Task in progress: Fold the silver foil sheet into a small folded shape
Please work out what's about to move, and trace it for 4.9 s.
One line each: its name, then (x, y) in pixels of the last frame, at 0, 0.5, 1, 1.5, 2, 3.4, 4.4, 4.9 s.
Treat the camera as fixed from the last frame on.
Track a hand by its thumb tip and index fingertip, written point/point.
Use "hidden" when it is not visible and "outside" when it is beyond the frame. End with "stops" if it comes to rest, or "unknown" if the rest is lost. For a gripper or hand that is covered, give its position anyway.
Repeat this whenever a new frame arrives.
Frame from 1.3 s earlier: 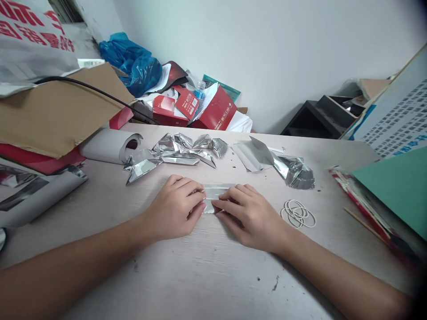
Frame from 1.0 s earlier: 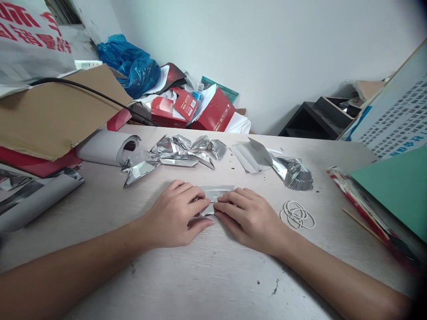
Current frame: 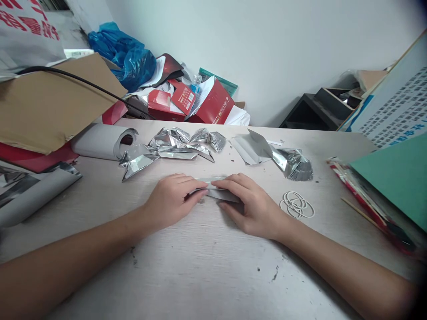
small silver foil sheet: (212, 189) (211, 190) (212, 186) (212, 209) (210, 212) (206, 195) (210, 192) (209, 192)
left hand: (205, 191)/(208, 187) (203, 203)/(208, 200) (205, 193)/(201, 194) (204, 191)/(204, 201) (201, 192)/(195, 196) (197, 176)/(194, 179) stops
right hand: (225, 203)/(213, 184) (224, 206)/(220, 203) (226, 197)/(219, 194) (221, 195)/(221, 198) (225, 197)/(228, 197) (225, 187)/(225, 186) (232, 180)/(230, 173) (229, 181)/(227, 180)

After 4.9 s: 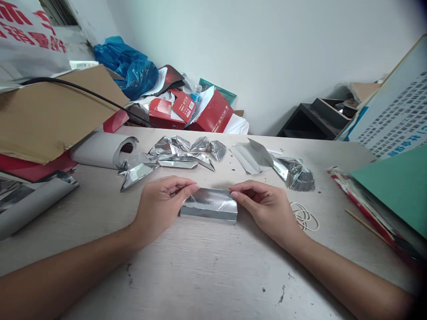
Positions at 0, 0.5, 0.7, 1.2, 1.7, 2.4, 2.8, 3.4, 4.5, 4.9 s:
small silver foil sheet: (209, 204) (209, 203) (209, 203) (211, 209) (214, 210) (215, 211) (216, 212) (214, 215) (211, 218) (215, 217)
left hand: (197, 186)/(195, 187) (197, 186)/(195, 186) (197, 185)/(195, 187) (198, 190)/(195, 196) (195, 193)/(194, 203) (196, 198)/(203, 208) (202, 204)/(203, 215) (204, 204)/(204, 212) (203, 211)/(207, 215) (204, 212)/(209, 218)
right hand: (231, 192)/(229, 191) (230, 193)/(229, 189) (232, 193)/(228, 192) (231, 195)/(227, 196) (232, 196)/(228, 198) (231, 194)/(225, 199) (232, 196)/(224, 199) (225, 203)/(215, 204) (215, 208)/(215, 210) (217, 214)/(218, 217)

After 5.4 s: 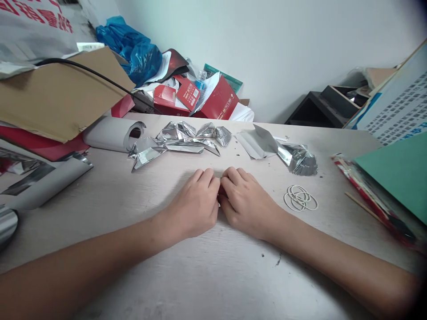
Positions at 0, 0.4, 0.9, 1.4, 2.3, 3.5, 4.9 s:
left hand: (214, 194)/(216, 198) (220, 206)/(215, 202) (213, 193)/(212, 196) (200, 196)/(206, 205) (204, 201)/(203, 210) (218, 193)/(213, 200) (211, 193)/(209, 203)
right hand: (224, 195)/(225, 197) (231, 200)/(230, 201) (231, 190)/(230, 193) (233, 194)/(233, 198) (234, 199)/(229, 201) (227, 197)/(231, 203) (229, 200)/(228, 201)

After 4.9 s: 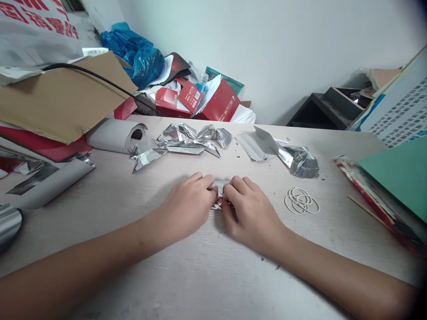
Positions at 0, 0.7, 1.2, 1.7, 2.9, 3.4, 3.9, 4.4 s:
left hand: (210, 195)/(208, 205) (208, 196)/(208, 204) (214, 201)/(211, 206) (210, 205)/(211, 209) (215, 204)/(217, 206) (217, 200)/(216, 204) (219, 204)/(214, 204) (212, 203)/(212, 205)
right hand: (228, 202)/(227, 203) (244, 210)/(229, 204) (230, 203)/(227, 203) stops

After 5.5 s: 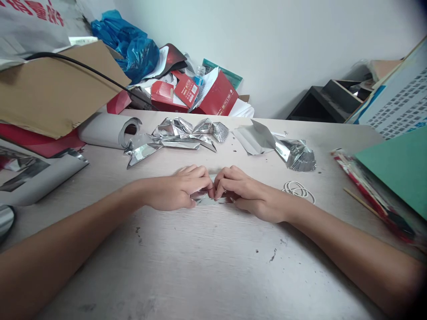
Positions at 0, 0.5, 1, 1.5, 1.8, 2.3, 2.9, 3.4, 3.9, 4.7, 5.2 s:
small silver foil sheet: (211, 196) (214, 195) (216, 194) (215, 189) (215, 184) (217, 181) (217, 179) (215, 181) (214, 180) (216, 180) (217, 180)
left hand: (193, 201)/(201, 200) (186, 199)/(210, 201) (201, 197)/(211, 199) (217, 217)/(211, 193) (208, 197)/(209, 193) (210, 180)/(202, 185) (207, 176)/(209, 182) (205, 176)/(204, 178) (203, 176)/(202, 176) (203, 175)/(206, 181) (206, 195)/(207, 195)
right hand: (241, 201)/(222, 203) (247, 201)/(222, 193) (246, 201)/(223, 187) (226, 200)/(219, 198) (227, 195)/(218, 192) (225, 180)/(223, 179) (226, 176)/(235, 177) (225, 175)/(234, 178) (224, 174)/(234, 178) (225, 174)/(235, 182) (226, 174)/(233, 182)

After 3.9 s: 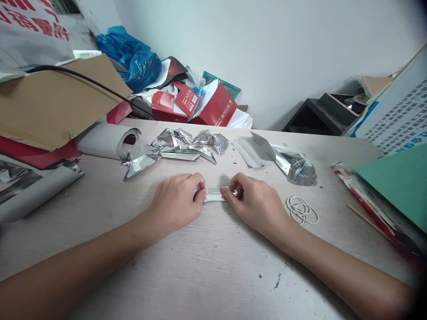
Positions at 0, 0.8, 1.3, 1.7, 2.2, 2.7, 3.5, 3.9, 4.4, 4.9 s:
left hand: (203, 190)/(202, 190) (203, 190)/(206, 195) (206, 212)/(206, 210) (205, 219)/(203, 222) (203, 222)/(202, 220) (200, 218)/(199, 223) (199, 212)/(201, 215) (199, 206)/(200, 212) stops
right hand: (225, 188)/(234, 192) (225, 189)/(235, 196) (226, 188)/(233, 196) (215, 194)/(217, 198) (214, 198)/(215, 199) (213, 199)/(215, 199) (216, 199)/(217, 201) (217, 199)/(218, 200) (222, 200)/(216, 200) (223, 199)/(217, 200)

